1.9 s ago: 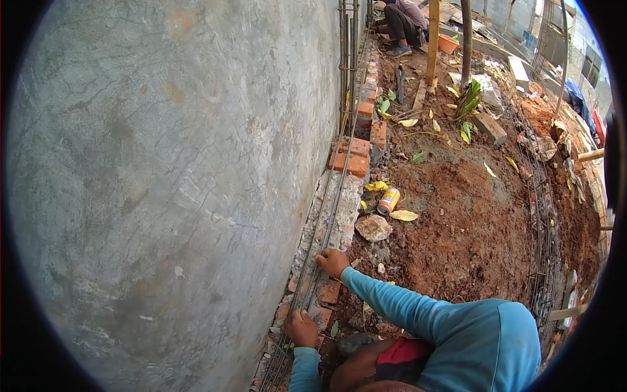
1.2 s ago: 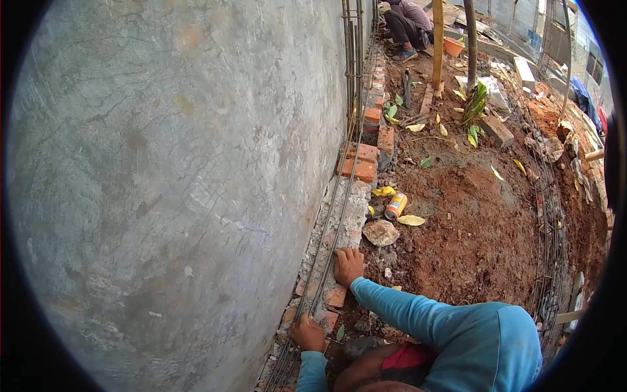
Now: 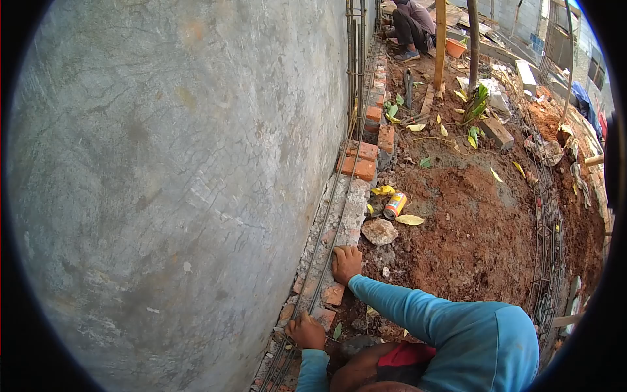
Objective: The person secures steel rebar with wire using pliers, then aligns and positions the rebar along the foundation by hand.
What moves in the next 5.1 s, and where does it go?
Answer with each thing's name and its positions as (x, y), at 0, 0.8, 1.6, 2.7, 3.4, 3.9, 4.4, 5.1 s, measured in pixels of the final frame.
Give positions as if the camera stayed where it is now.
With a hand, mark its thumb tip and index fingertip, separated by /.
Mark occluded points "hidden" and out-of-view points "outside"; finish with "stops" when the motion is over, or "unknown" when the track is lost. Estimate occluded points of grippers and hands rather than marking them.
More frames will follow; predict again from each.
long steel rebar bundle: (319, 265) (318, 265) (318, 263) (320, 264) (308, 290) hidden hidden (317, 275)
right hand: (335, 259)/(336, 248) (334, 254)/(336, 250) (329, 251)/(333, 254) (331, 255)/(335, 260) (322, 251)/(320, 253) unknown

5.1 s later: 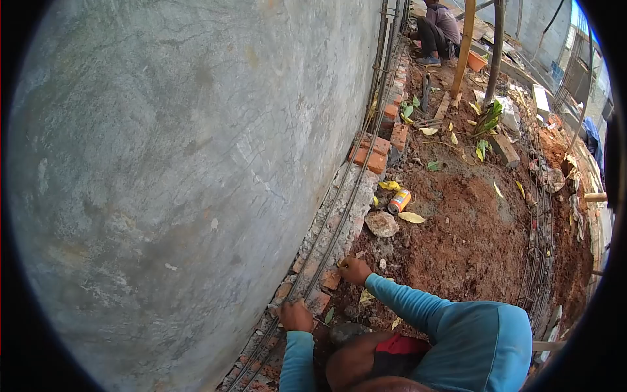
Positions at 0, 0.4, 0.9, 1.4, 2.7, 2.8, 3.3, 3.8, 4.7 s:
right hand: (341, 267)/(340, 267) (335, 276)/(335, 275) stops

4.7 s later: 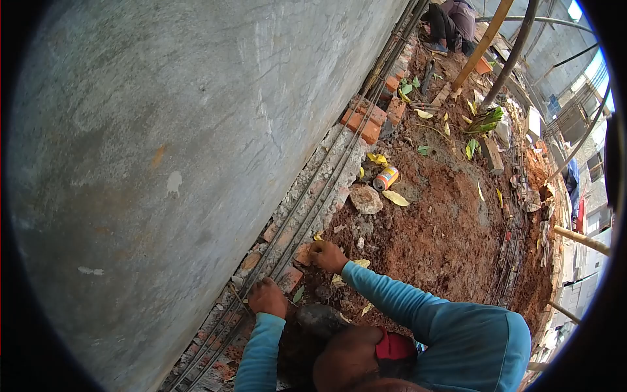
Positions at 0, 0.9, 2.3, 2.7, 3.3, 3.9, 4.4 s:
long steel rebar bundle: (291, 230) (284, 232) (266, 265) (262, 268) (254, 278) (252, 277) (256, 270)
left hand: (276, 293)/(263, 280) (271, 288)/(266, 283) outside outside outside outside outside
right hand: (312, 253)/(313, 256) (318, 203)/(313, 208) (310, 197)/(310, 205) (321, 175)/(320, 175) (312, 177)/(309, 184) (308, 191)/(310, 198) (307, 195)/(305, 200)

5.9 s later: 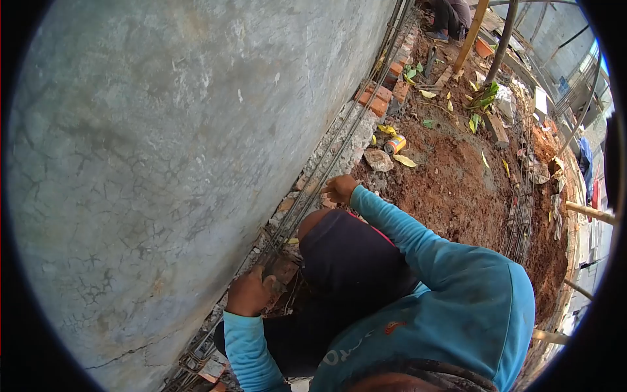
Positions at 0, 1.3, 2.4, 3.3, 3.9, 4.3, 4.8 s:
long steel rebar bundle: (306, 196) (300, 211) (300, 211) (293, 217) (293, 218) (336, 175) (336, 175)
left hand: (272, 280)/(261, 272) (249, 310)/(244, 311) (276, 339)/(274, 338) (282, 319)/(270, 318) (279, 305)/(267, 305) (280, 301)/(268, 301) (284, 302)/(269, 302)
right hand: (328, 181)/(325, 182) (269, 319)/(256, 308) (293, 225)/(300, 231) (295, 233)/(302, 232) (298, 239)/(306, 232) (302, 236)/(309, 232) (313, 247)/(317, 239)

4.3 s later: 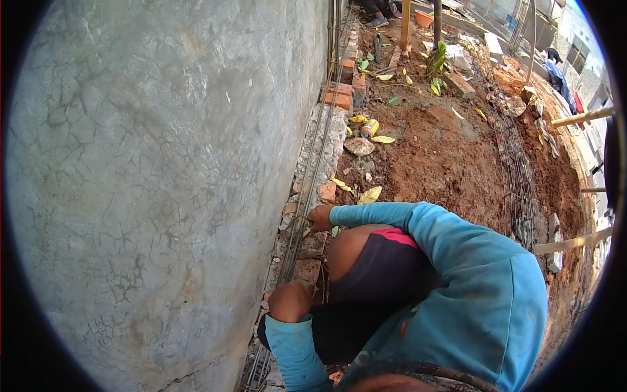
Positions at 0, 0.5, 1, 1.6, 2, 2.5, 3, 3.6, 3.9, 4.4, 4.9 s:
dark metal pliers: hidden hidden hidden hidden hidden hidden hidden (383, 377) (294, 372) hidden hidden
left hand: (312, 286)/(300, 293) (315, 286)/(302, 293) (301, 280)/(289, 288) (298, 306)/(290, 314) (302, 304)/(295, 311) (298, 291)/(292, 296) (297, 267)/(291, 266) (377, 371)/(376, 378) (301, 382)/(300, 381) (267, 352)/(268, 363) (267, 348)/(267, 362)
right hand: (313, 230)/(318, 225) (325, 231)/(327, 224) (285, 227)/(282, 213) (256, 292)/(254, 290) (266, 292)/(259, 290) (275, 296)/(265, 296) (244, 281)/(236, 276) (249, 318)/(245, 308) (245, 316)/(243, 308) (239, 312)/(239, 308) (256, 337)/(251, 335)

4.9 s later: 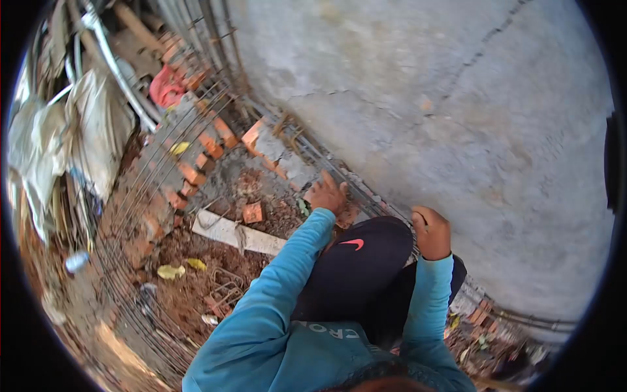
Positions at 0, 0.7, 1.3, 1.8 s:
left hand: (345, 186)/(323, 173) (419, 192)/(414, 179) (490, 243)/(483, 241) (485, 243)/(479, 242)
right hand: (418, 215)/(418, 210) (444, 250)/(443, 247) (441, 269)/(441, 265) (437, 265)/(439, 261)

